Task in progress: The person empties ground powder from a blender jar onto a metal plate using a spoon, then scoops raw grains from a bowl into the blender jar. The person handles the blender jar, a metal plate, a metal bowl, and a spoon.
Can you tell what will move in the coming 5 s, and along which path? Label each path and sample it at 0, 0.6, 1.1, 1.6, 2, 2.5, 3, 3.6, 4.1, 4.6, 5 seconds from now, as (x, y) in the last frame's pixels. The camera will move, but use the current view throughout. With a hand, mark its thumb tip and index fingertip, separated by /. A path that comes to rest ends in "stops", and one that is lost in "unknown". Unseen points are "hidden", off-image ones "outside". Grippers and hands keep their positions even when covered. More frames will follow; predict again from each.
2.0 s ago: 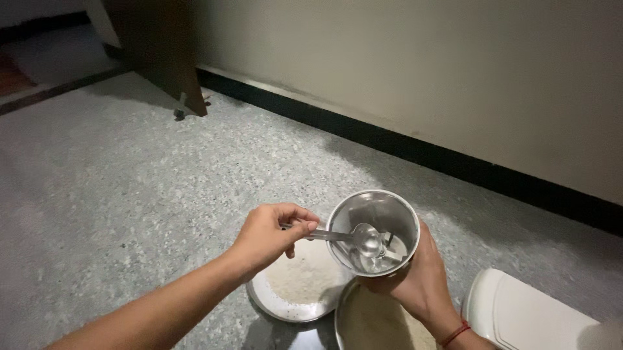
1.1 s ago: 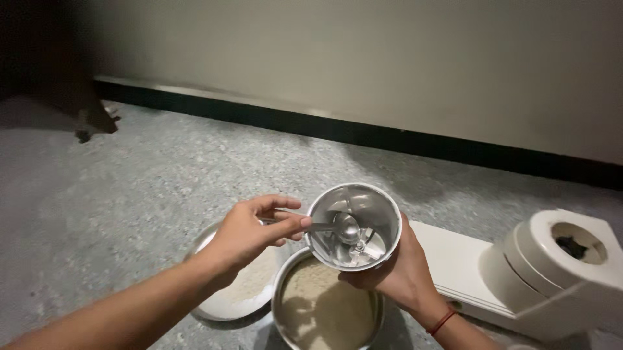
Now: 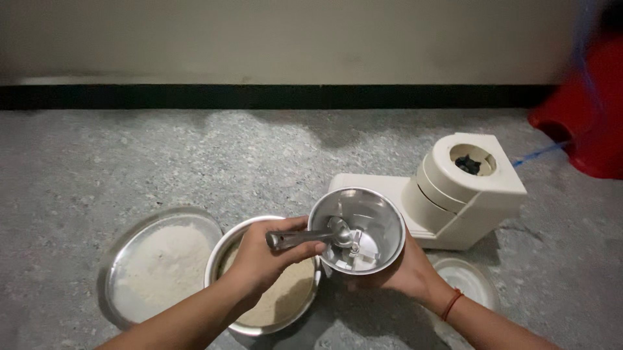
steel blender jar: (356, 231) (364, 251) (366, 258) (366, 258) (365, 258) (364, 250) stops
long-handled steel spoon: (311, 236) (326, 254) (328, 261) (328, 261) (328, 262) (339, 262) (334, 264) (325, 255) (258, 234) (165, 231) (107, 241)
left hand: (321, 249)/(318, 224) (334, 269)/(326, 240) (338, 276)/(328, 250) (343, 278)/(327, 245) (343, 274)/(309, 243) (335, 263)/(308, 272) (324, 261)/(313, 282) (306, 247)/(304, 273) (215, 245)/(223, 266) (112, 251)/(131, 274) (52, 266)/(75, 286)
right hand: (355, 288)/(368, 208) (371, 304)/(382, 222) (374, 309)/(381, 231) (375, 313)/(379, 230) (395, 288)/(383, 226) (412, 234)/(391, 215) (396, 223)/(372, 212) (384, 214)/(359, 203) (340, 198)/(319, 186) (284, 199)/(264, 188) (241, 206)/(225, 200)

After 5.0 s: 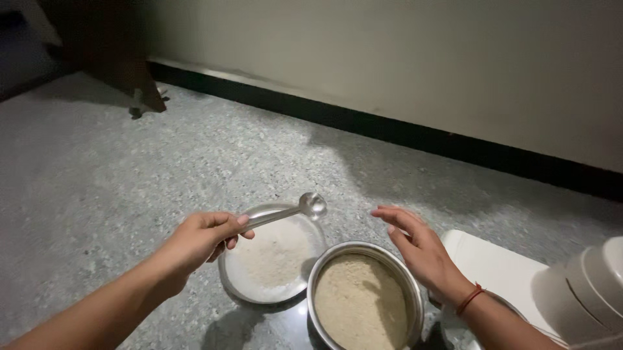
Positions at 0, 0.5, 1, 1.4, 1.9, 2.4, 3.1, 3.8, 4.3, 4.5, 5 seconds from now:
long-handled steel spoon: (280, 215) (253, 224) (242, 239) (242, 246) (247, 247) (248, 244) (233, 252) (249, 262) (260, 246) (258, 243) (233, 252)
left hand: (245, 219)/(249, 240) (220, 229)/(225, 249) (211, 245)/(216, 264) (210, 254)/(214, 274) (217, 255)/(220, 272) (223, 252)/(225, 268) (201, 264)/(202, 283) (218, 271)/(222, 288) (234, 255)/(236, 271) (232, 251)/(235, 266) (201, 264)/(204, 281)
right hand: (391, 227)/(374, 215) (359, 228)/(344, 221) (336, 238)/(325, 229) (327, 242)/(316, 232) stops

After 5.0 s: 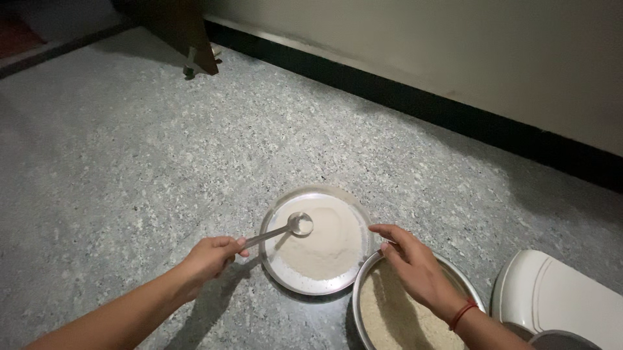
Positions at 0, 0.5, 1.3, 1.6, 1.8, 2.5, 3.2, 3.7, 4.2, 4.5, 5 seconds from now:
long-handled steel spoon: (274, 232) (282, 249) (273, 245) (285, 235) (290, 237) (285, 230) (302, 236) (298, 222) (316, 222) (341, 228) (398, 245)
left hand: (242, 241)/(244, 259) (246, 256)/(249, 276) (239, 251)/(240, 271) (253, 240)/(256, 258) (256, 244)/(259, 261) (256, 235)/(251, 246) (265, 258)/(271, 249) (273, 230)/(267, 234) (279, 231)/(286, 245) (303, 234)/(308, 250) (356, 244)/(355, 253)
right hand: (384, 245)/(372, 230) (384, 245)/(372, 231) (384, 248)/(371, 234) (384, 248)/(372, 234) (384, 247)/(372, 233) (387, 246)/(374, 232) (389, 244)/(381, 234) (395, 244)/(384, 229) (414, 249)/(404, 230) (442, 269)/(436, 251) (512, 278)/(500, 255)

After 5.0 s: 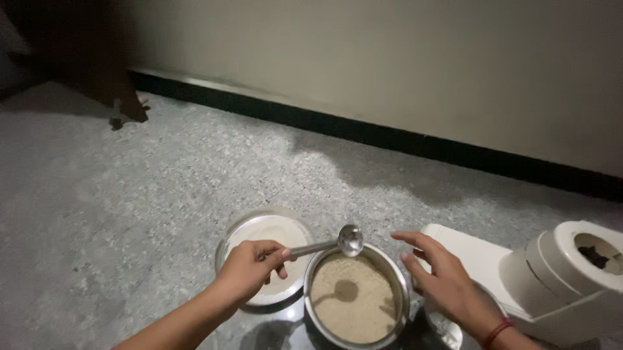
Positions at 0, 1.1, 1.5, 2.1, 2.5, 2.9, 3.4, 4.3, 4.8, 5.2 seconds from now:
long-handled steel spoon: (321, 247) (331, 258) (330, 267) (331, 281) (329, 286) (332, 292) (336, 295) (337, 305) (329, 302) (328, 287)
left hand: (287, 254)/(289, 263) (303, 265)/(298, 272) (305, 280)/(297, 277) (305, 290)/(297, 284) (307, 296)/(299, 289) (310, 301)/(301, 295) (311, 298)/(301, 294) (302, 297)/(298, 313) (290, 296)/(284, 318) (286, 284)/(286, 303)
right hand: (402, 252)/(396, 238) (402, 249)/(392, 238) (395, 260)/(386, 243) (385, 295)/(381, 272) (388, 305)/(385, 282) (392, 315)/(385, 282) (394, 305)/(386, 278) (393, 307)/(387, 280) (392, 302)/(385, 278) (400, 284)/(391, 263)

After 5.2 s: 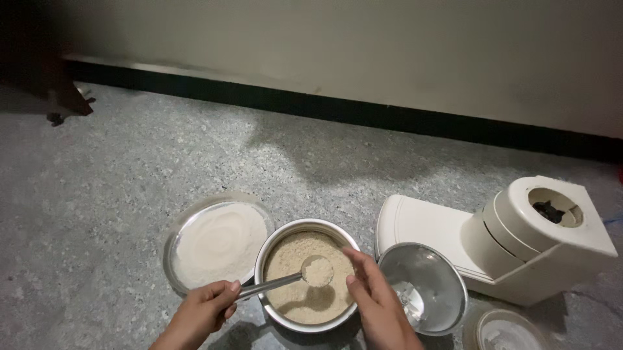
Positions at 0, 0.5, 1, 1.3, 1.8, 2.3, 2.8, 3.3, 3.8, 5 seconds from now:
long-handled steel spoon: (284, 281) (305, 254) (339, 241) (358, 243) (368, 251) (379, 254) (383, 254) (384, 248) (385, 246) (390, 244)
left hand: (236, 283)/(238, 303) (254, 251)/(256, 273) (289, 235)/(287, 263) (311, 236)/(309, 263) (324, 245)/(322, 268) (336, 249)/(334, 262) (346, 246)/(341, 258) (347, 242)/(342, 247) (350, 241)/(344, 241) (354, 241)/(349, 240)
right hand: (349, 274)/(342, 251) (385, 254)/(378, 226) (420, 245)/(408, 224) (433, 242)/(420, 223) (453, 247)/(438, 229) (462, 254)/(446, 236) (466, 252)/(452, 235) (465, 256)/(452, 237) stops

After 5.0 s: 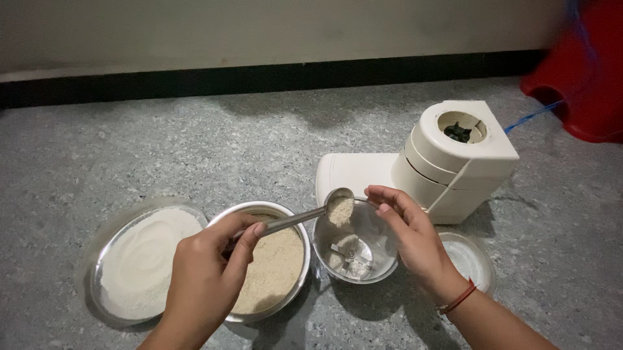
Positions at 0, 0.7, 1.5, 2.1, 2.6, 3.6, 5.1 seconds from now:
long-handled steel spoon: (305, 217) (309, 218) (316, 219) (324, 229) (301, 224) (168, 263) (192, 289)
left hand: (263, 227)/(261, 225) (264, 232)/(262, 226) (274, 236)/(269, 224) (286, 251)/(277, 244) (251, 238)/(252, 231) (125, 286)/(118, 285) (153, 304)/(151, 299)
right hand: (382, 206)/(369, 191) (380, 207)/(368, 193) (384, 206)/(372, 191) (384, 204)/(371, 190) (377, 206)/(364, 191) (279, 246)/(273, 223) (278, 281)/(272, 259)

